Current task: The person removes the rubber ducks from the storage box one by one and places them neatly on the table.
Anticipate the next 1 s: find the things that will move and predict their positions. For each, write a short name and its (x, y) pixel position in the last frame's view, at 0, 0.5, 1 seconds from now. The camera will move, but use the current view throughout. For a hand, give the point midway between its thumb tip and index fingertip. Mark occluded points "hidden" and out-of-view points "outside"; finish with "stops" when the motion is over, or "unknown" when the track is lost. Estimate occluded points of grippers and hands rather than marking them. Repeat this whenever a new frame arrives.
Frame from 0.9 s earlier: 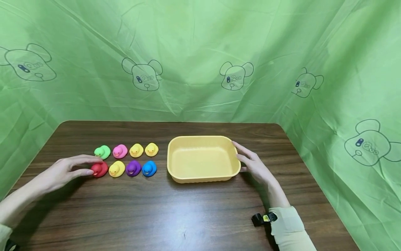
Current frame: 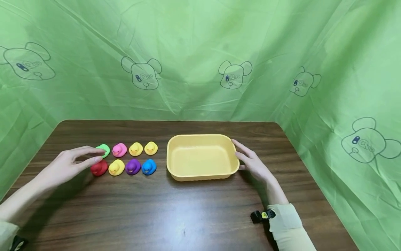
left hand: (100, 156) (105, 154) (118, 156)

